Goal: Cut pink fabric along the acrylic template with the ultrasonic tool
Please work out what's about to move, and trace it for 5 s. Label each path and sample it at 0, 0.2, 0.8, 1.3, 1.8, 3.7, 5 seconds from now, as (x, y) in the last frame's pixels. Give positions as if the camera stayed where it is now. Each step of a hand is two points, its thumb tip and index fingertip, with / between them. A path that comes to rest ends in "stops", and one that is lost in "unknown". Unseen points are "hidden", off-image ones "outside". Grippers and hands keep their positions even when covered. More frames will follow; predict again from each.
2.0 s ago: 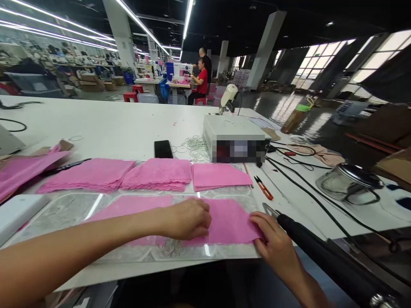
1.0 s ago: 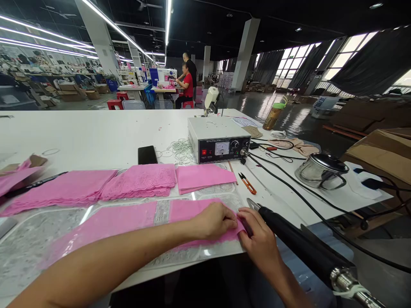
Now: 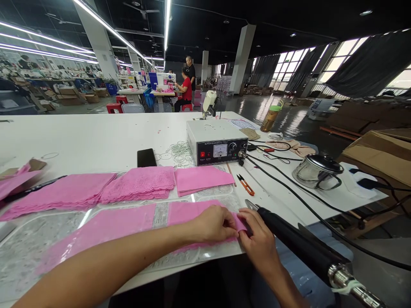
left hand: (233, 234)/(232, 237) (232, 234)/(233, 238) (237, 233)/(238, 230) (234, 222)/(236, 232) (232, 222)/(236, 234) (233, 229)/(242, 231) (241, 219)/(243, 224)
right hand: (246, 226)/(236, 216) (246, 227)/(236, 216) (242, 224)/(236, 216) (242, 221)/(237, 218) (240, 226)/(237, 221) (251, 233)/(253, 236) unknown

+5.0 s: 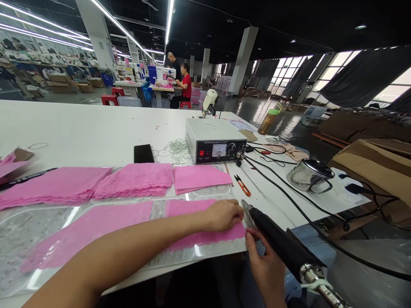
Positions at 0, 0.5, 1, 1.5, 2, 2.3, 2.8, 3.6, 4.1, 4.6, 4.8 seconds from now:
clear plastic template sheet: (116, 233) (169, 225) (142, 233) (116, 238) (107, 240) (105, 242) (97, 249) (115, 244) (125, 233) stops
left hand: (238, 219)/(239, 224) (223, 200)/(221, 203) (123, 193)/(119, 193) (43, 231)/(43, 232) (34, 234)/(30, 237) (30, 240)/(27, 242) (33, 236)/(31, 237) (52, 269)/(77, 243) (151, 276)/(169, 247) (160, 273)/(174, 246) (164, 260)/(177, 233)

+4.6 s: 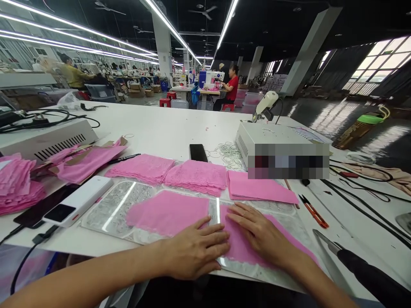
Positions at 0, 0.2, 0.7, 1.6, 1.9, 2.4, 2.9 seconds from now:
black handheld ultrasonic cutting tool: (376, 281) (376, 281) (376, 281) (376, 281) (376, 281) outside outside
left hand: (222, 269)/(233, 248) (226, 258)/(236, 236) (223, 249)/(238, 231) (267, 255)/(278, 240) stops
right hand: (244, 223)/(227, 215) (272, 231)/(257, 216) (337, 284)/(325, 263) (329, 281)/(321, 259) unknown

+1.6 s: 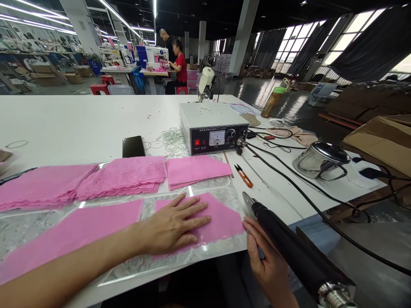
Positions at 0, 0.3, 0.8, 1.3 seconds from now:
black handheld ultrasonic cutting tool: (294, 252) (294, 252) (301, 252) (351, 247)

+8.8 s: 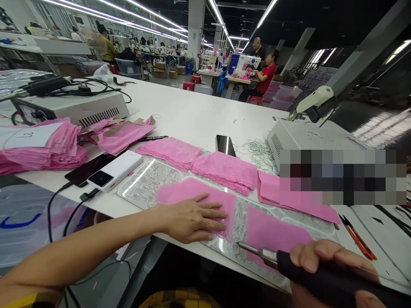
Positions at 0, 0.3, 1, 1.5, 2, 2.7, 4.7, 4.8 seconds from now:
black handheld ultrasonic cutting tool: (340, 281) (333, 269) (353, 281) (341, 275) (354, 279) (361, 281) (200, 206) (188, 203)
left hand: (213, 242)/(228, 232) (214, 244)/(228, 229) (216, 250)/(231, 231) (217, 256)/(232, 233) (219, 256)/(235, 233) (219, 254)/(231, 235) (151, 198)/(170, 201) (151, 199)/(169, 202)
right hand: (364, 286)/(338, 260) (324, 257)/(308, 238) (355, 275)/(334, 249) (352, 277)/(327, 248) (353, 277)/(332, 250) (354, 277)/(329, 244) (205, 200)/(205, 185) (191, 197)/(191, 183)

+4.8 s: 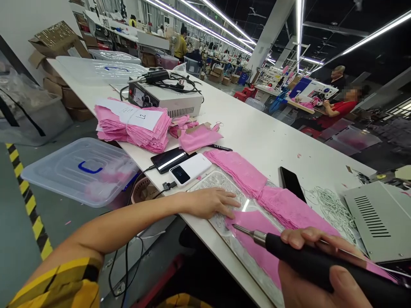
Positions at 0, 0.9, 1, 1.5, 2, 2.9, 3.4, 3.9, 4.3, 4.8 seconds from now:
black handheld ultrasonic cutting tool: (324, 269) (342, 276) (336, 272) (313, 254) (305, 248) outside outside outside (377, 241) (373, 240)
left hand: (216, 209)/(233, 221) (216, 213)/(225, 228) (216, 212)/(225, 227) (213, 207)/(228, 222) (214, 208)/(228, 221) (238, 220)/(247, 224) (262, 235)/(266, 228) (260, 238)/(265, 229) (262, 237)/(264, 228) (262, 236)/(261, 228)
right hand: (336, 266)/(328, 243) (370, 283)/(351, 256) (354, 269)/(340, 250) (322, 248)/(316, 236) (312, 243)/(305, 229) (399, 258)/(404, 253) (410, 244)/(404, 236) (367, 227)/(366, 221) (339, 215)/(340, 211) (339, 216)/(340, 211)

